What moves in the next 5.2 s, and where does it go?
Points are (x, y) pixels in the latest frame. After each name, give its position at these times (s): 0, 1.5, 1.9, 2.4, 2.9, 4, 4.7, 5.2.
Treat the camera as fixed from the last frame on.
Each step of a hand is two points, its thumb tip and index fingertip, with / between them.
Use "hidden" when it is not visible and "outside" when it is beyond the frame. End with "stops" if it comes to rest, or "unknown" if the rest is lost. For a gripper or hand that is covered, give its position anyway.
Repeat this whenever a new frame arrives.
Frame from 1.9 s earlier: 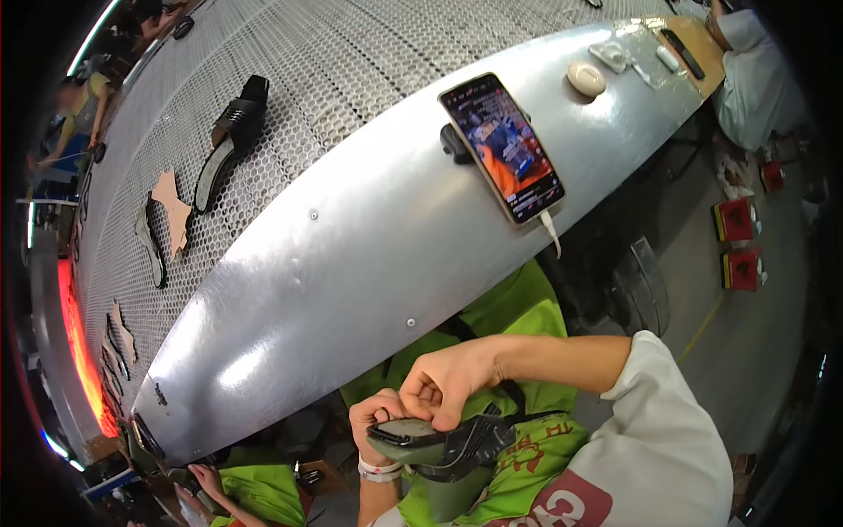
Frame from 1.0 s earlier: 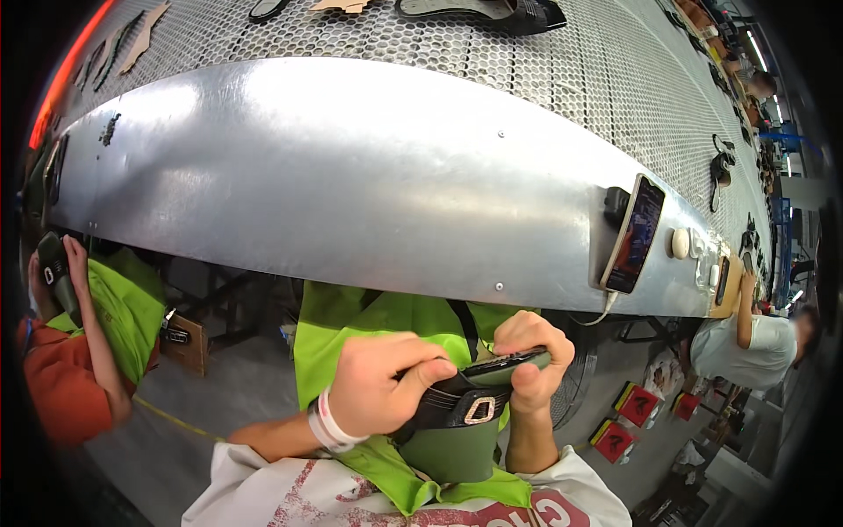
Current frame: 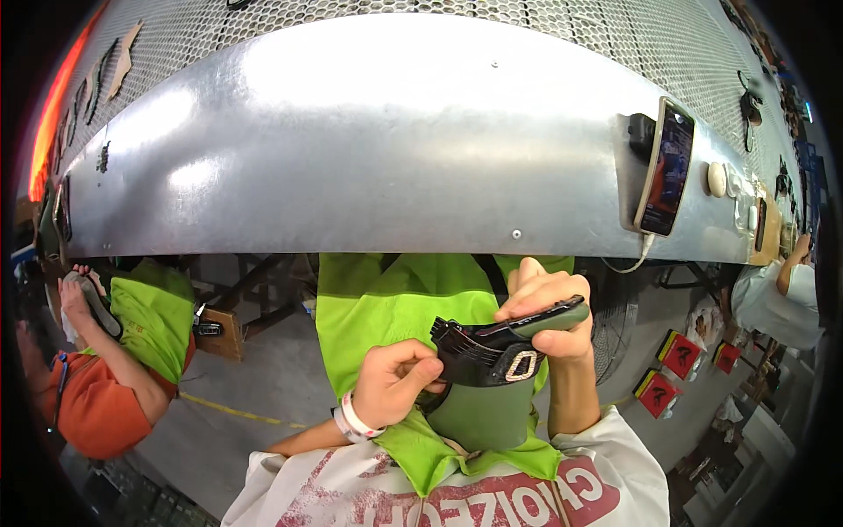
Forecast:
green plastic shoe last: (487, 393) (394, 387) (409, 371) (414, 361) (420, 358) (411, 317) (255, 149) (278, 77)
black sandal with buckle: (490, 349) (381, 354) (406, 338) (424, 336) (423, 334) (433, 228) (707, 94) (707, 94)
left hand: (441, 365)/(440, 370) (360, 365)/(405, 301) (330, 309)/(386, 282) (367, 351)/(385, 287) (395, 368)/(383, 282) (440, 383)/(422, 296) (262, 230)/(210, 170) (305, 159)/(278, 93)
right hand: (532, 346)/(513, 311) (423, 403)/(421, 342) (474, 333)/(439, 283) (434, 376)/(452, 293) (434, 395)/(458, 292) (462, 363)/(492, 320) outside outside

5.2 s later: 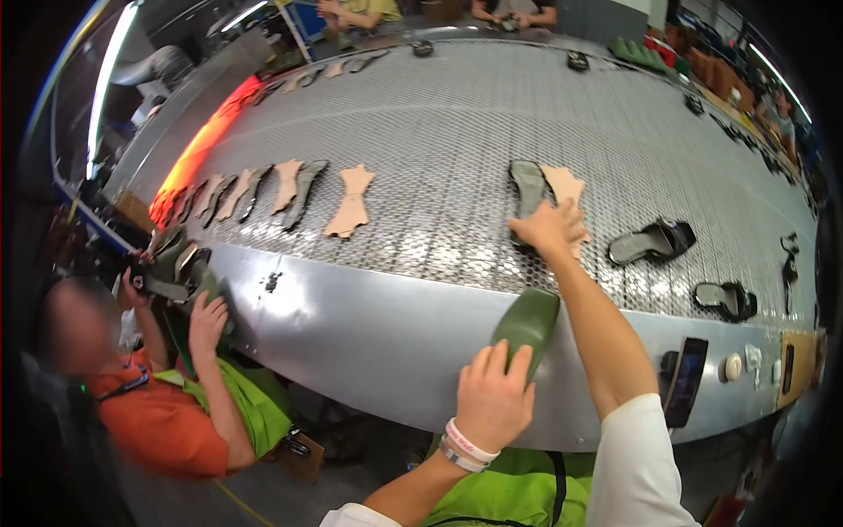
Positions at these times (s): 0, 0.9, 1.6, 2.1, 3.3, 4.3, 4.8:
green plastic shoe last: (524, 336) (510, 358) (500, 384) (562, 504) (546, 502) (515, 505) outside
black-edged grey sandal insole: (528, 195) (628, 406) (579, 408) (565, 454) (546, 454) (514, 456) (471, 477)
black buckled sandal upper with beige lining: (565, 192) (479, 418) (426, 369) (505, 491) (491, 476) (511, 505) (486, 517)
left hand: (528, 387)/(527, 348) (535, 440)/(533, 408) (473, 411)/(469, 402) (538, 504)/(524, 489) (504, 494)/(498, 478) (481, 474)/(479, 472) (459, 471)/(463, 471)
right hand: (510, 223)/(552, 207) (588, 437)/(572, 412) (582, 442)/(579, 413) (576, 510)/(543, 498) (552, 511)/(586, 476) (561, 478)/(553, 472) (536, 490)/(530, 488)

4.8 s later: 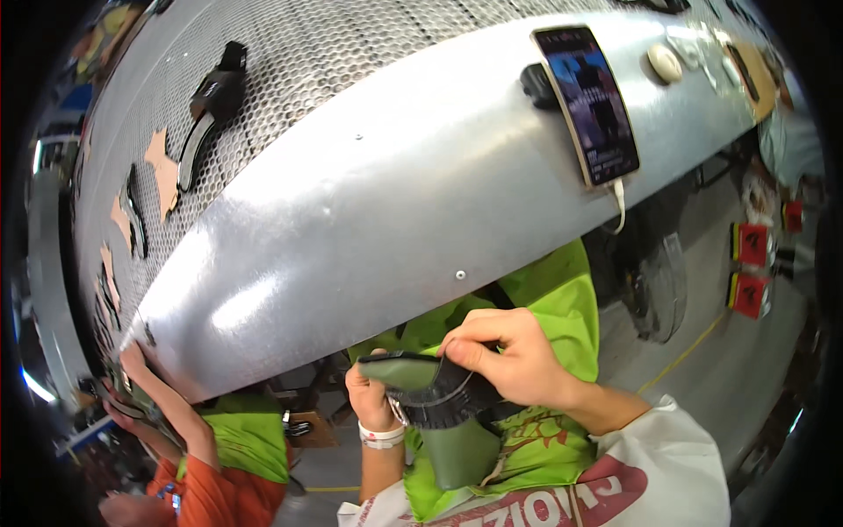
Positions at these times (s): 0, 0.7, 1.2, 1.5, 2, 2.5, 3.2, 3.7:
green plastic shoe last: (445, 419) (448, 428) (466, 442) (470, 447) (490, 425) (497, 423) (477, 429) (424, 452)
black-edged grey sandal insole: (402, 357) (421, 368) (461, 369) (464, 388) (482, 357) (504, 343) (462, 363) (361, 406)
black buckled sandal upper with beige lining: (448, 395) (440, 416) (458, 421) (451, 440) (461, 414) (480, 395) (455, 419) (401, 426)
left hand: (374, 363)/(384, 358) (402, 367)/(405, 367) (432, 398)/(425, 398) (440, 410)/(445, 404) (426, 422)/(435, 399) (453, 419)/(461, 417) (445, 445)/(449, 412) (402, 473)/(436, 412)
right hand: (450, 348)/(445, 348) (455, 408)/(454, 369) (465, 371)/(487, 341) (448, 405)/(463, 370) (471, 392)/(441, 369) (502, 369)/(473, 350) (429, 404)/(434, 383) (444, 419)/(444, 396)

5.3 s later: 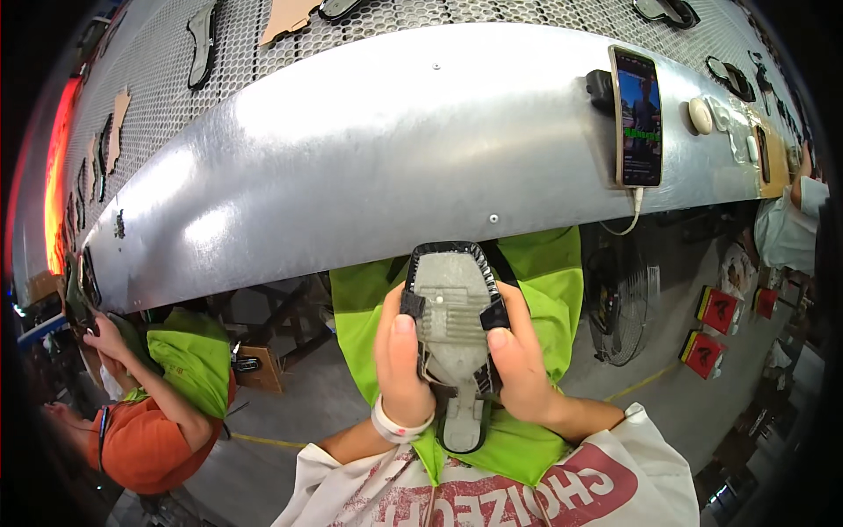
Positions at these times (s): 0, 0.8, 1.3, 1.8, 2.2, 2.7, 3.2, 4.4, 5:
green plastic shoe last: (454, 356) (445, 348) (439, 353) (435, 360) (440, 368) (389, 330) (337, 291) (243, 152) (215, 174)
black-edged grey sandal insole: (454, 340) (442, 346) (437, 349) (438, 352) (445, 358) (422, 258) outside outside outside
black buckled sandal upper with beige lining: (493, 320) (477, 332) (469, 336) (476, 341) (485, 338) (393, 277) hidden outside outside
black-edged grey sandal insole: (202, 43) (202, 43) (202, 43) (202, 43) (202, 43) (202, 43) (202, 43) (213, 12) (53, 215)
black buckled sandal upper with beige lining: (288, 17) (288, 17) (288, 17) (288, 17) (288, 17) (288, 17) (288, 17) outside (131, 52)
left hand: (395, 315)/(426, 283) (410, 355)/(411, 297) (416, 377)/(402, 301) (439, 405)/(401, 298) (417, 421)/(419, 305) (431, 374)/(406, 294) (361, 353)/(308, 291) (247, 213)/(208, 180) (198, 328)/(171, 238)
right hand: (490, 332)/(472, 286) (464, 371)/(463, 293) (460, 389)/(458, 299) (458, 406)/(454, 309) (476, 348)/(459, 315) (438, 391)/(471, 323) (719, 6)/outside (242, 47)/(270, 11) (196, 302)/(182, 198)

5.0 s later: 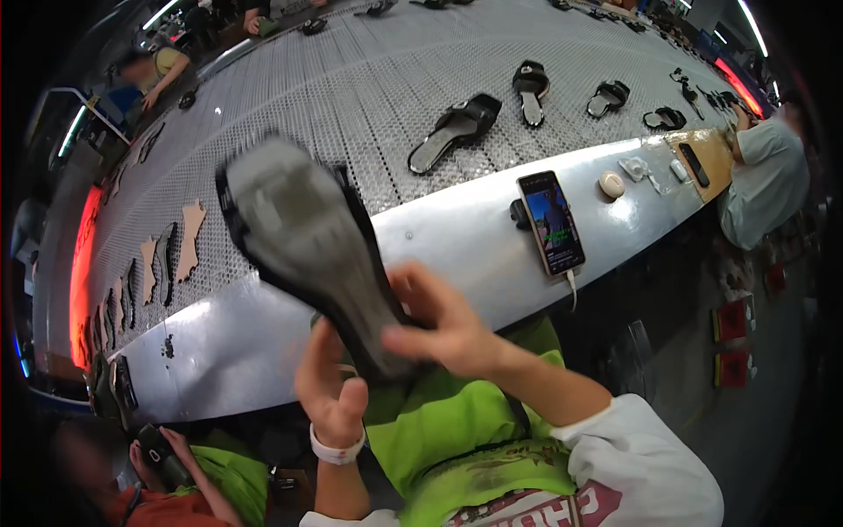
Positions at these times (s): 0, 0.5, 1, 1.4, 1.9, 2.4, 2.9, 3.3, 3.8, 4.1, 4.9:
green plastic shoe last: (345, 286) (335, 298) (335, 298) (345, 333) (413, 416) (404, 418) (394, 421) (388, 425) (375, 425) (349, 416) (358, 428)
black-edged grey sandal insole: (320, 257) (385, 388) (425, 361) (417, 346) (404, 369) (393, 375) (383, 378) (377, 377) (364, 376) (353, 376) (354, 383)
black buckled sandal upper with beige lining: (345, 191) (386, 428) (262, 382) (278, 372) (340, 421) (342, 422) (354, 429) (359, 424) (349, 421) (345, 436) (373, 427)
left hand: (361, 369)/(333, 315) (408, 434)/(412, 401) (297, 373)/(265, 340) (338, 388)/(295, 354) (379, 428)/(370, 411) (378, 417)/(374, 408) (372, 419)/(374, 409) (367, 424)/(361, 413) (348, 423)/(341, 409) (356, 445)/(352, 416) (323, 413)/(330, 413)
right hand: (379, 340)/(367, 284) (416, 463)/(392, 396) (432, 413)/(428, 347) (410, 375)/(405, 334) (422, 431)/(400, 421) (415, 424)/(393, 429) (406, 427)/(383, 426) (397, 428)/(378, 429) (387, 426)/(398, 391) (362, 456)/(349, 444) (392, 396)/(390, 390)

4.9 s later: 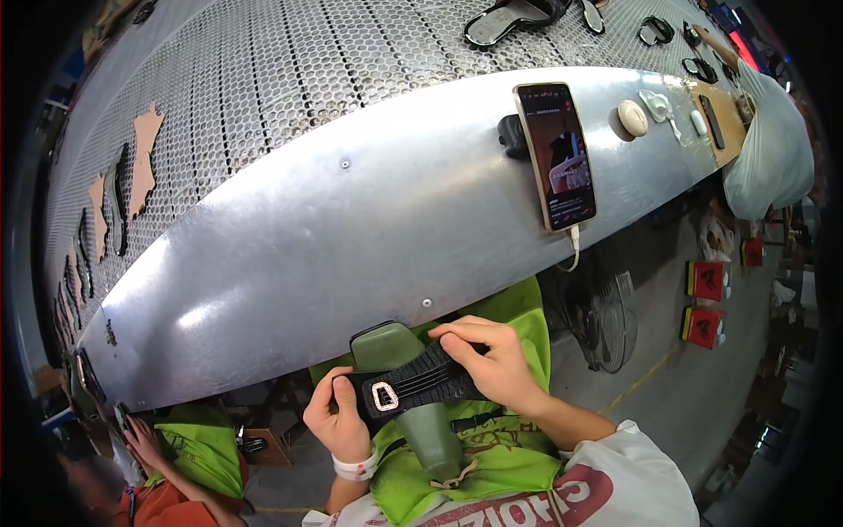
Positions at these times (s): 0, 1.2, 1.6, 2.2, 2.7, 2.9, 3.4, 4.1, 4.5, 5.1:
green plastic shoe last: (411, 395) (394, 476) (384, 466) (390, 450) (403, 468) (400, 471) (389, 473) (415, 467) (421, 471) (357, 479)
black-edged grey sandal insole: (377, 327) (356, 425) (353, 407) (372, 377) (400, 398) (386, 415) (376, 405) (419, 394) (436, 405) (300, 405)
black buckled sandal upper with beige lining: (415, 385) (411, 450) (388, 445) (386, 437) (388, 446) (378, 464) (376, 454) (404, 437) (417, 448) (338, 442)
left hand: (341, 376)/(347, 372) (333, 408)/(340, 410) (337, 402)/(345, 402) (339, 402)/(344, 404) (366, 416)/(366, 417) (361, 433)/(357, 439) (362, 449)/(354, 423) (390, 464)/(392, 459) (405, 458)/(417, 456) (375, 496)/(375, 428)
right hand: (443, 340)/(435, 332) (384, 432)/(393, 428) (377, 452)/(380, 410) (407, 415)/(404, 383) (387, 410)/(412, 379) (366, 428)/(391, 395) (364, 432)/(338, 372) (426, 411)/(399, 389) (459, 411)/(421, 403) (284, 452)/(268, 394)

